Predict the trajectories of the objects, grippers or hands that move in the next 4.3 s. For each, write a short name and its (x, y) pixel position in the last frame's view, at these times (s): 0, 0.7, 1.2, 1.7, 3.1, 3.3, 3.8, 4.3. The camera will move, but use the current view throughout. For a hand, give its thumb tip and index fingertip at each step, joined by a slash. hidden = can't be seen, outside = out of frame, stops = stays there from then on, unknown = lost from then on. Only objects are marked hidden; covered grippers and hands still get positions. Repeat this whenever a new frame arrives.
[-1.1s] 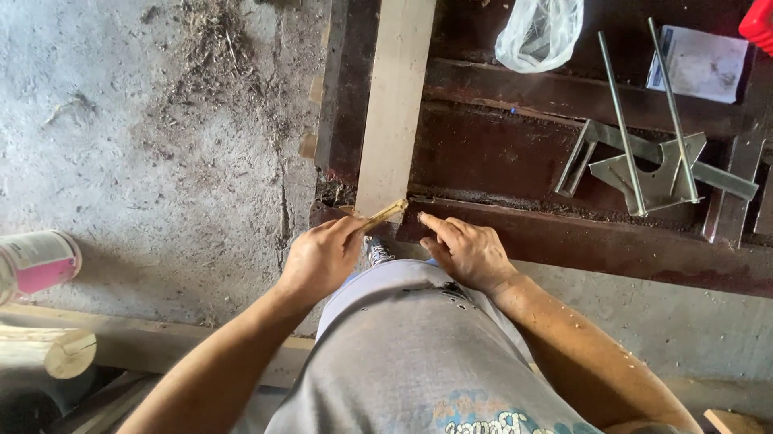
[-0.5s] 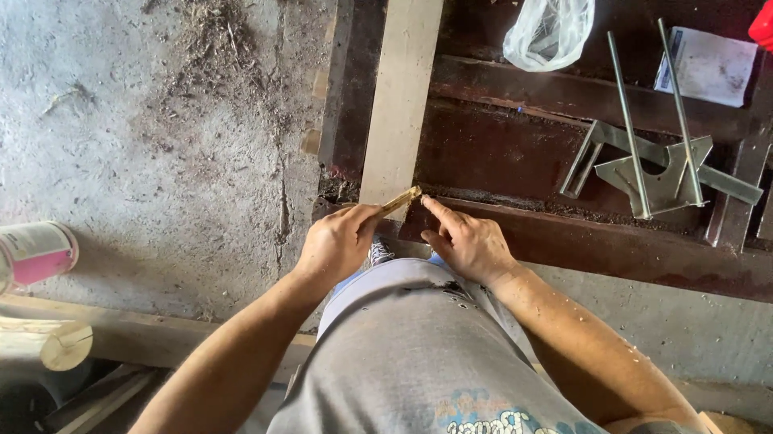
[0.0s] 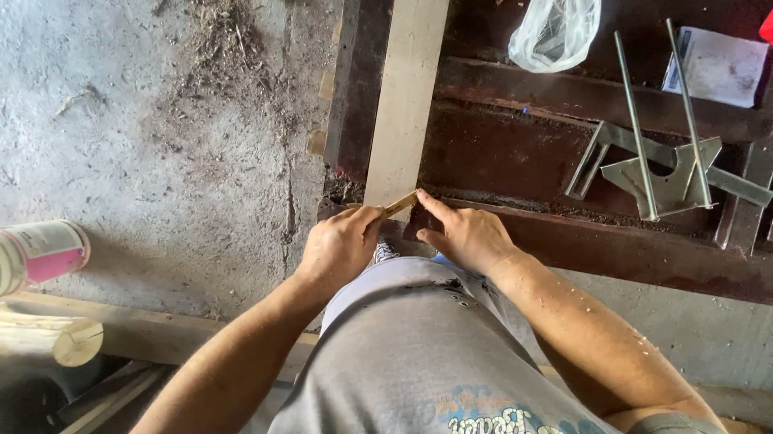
yellow wooden folding ruler: (390, 209) (348, 237) (317, 255) (308, 266) (376, 252) (378, 259) (338, 272) (278, 312)
left hand: (377, 226)/(380, 218) (331, 257)/(336, 241) (299, 277)/(306, 262) (291, 287)/(300, 275) (377, 280)/(372, 264) (378, 287)/(374, 268) (335, 305)/(331, 284) (273, 340)/(274, 319)
right hand: (423, 235)/(420, 190) (421, 229)/(418, 196) (415, 228)/(419, 198) (399, 234)/(420, 196) (434, 215)/(442, 223) (434, 220)/(443, 223) (427, 201)/(419, 192) (405, 210)/(401, 197)

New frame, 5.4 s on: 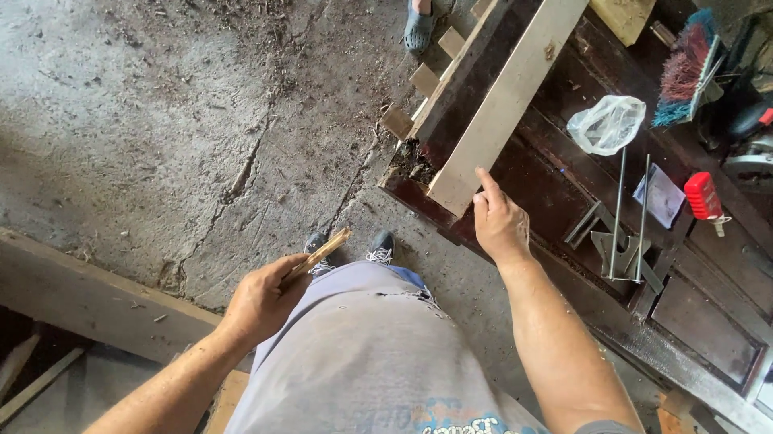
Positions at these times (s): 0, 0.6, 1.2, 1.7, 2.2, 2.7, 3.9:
yellow wooden folding ruler: (318, 256) (322, 253) (325, 262) (318, 267) (314, 265) (312, 264) (378, 217)
left hand: (306, 281)/(305, 258) (310, 278)/(310, 254) (315, 286)/(315, 262) (310, 292)/(308, 269) (303, 289)/(304, 270) (302, 287)/(303, 266) (366, 244)/(374, 212)
right hand: (479, 197)/(479, 169) (457, 210)/(451, 185) (427, 187)/(440, 153) (402, 216)/(411, 179) (403, 216)/(418, 173) (413, 212)/(426, 185) (465, 233)/(477, 214)

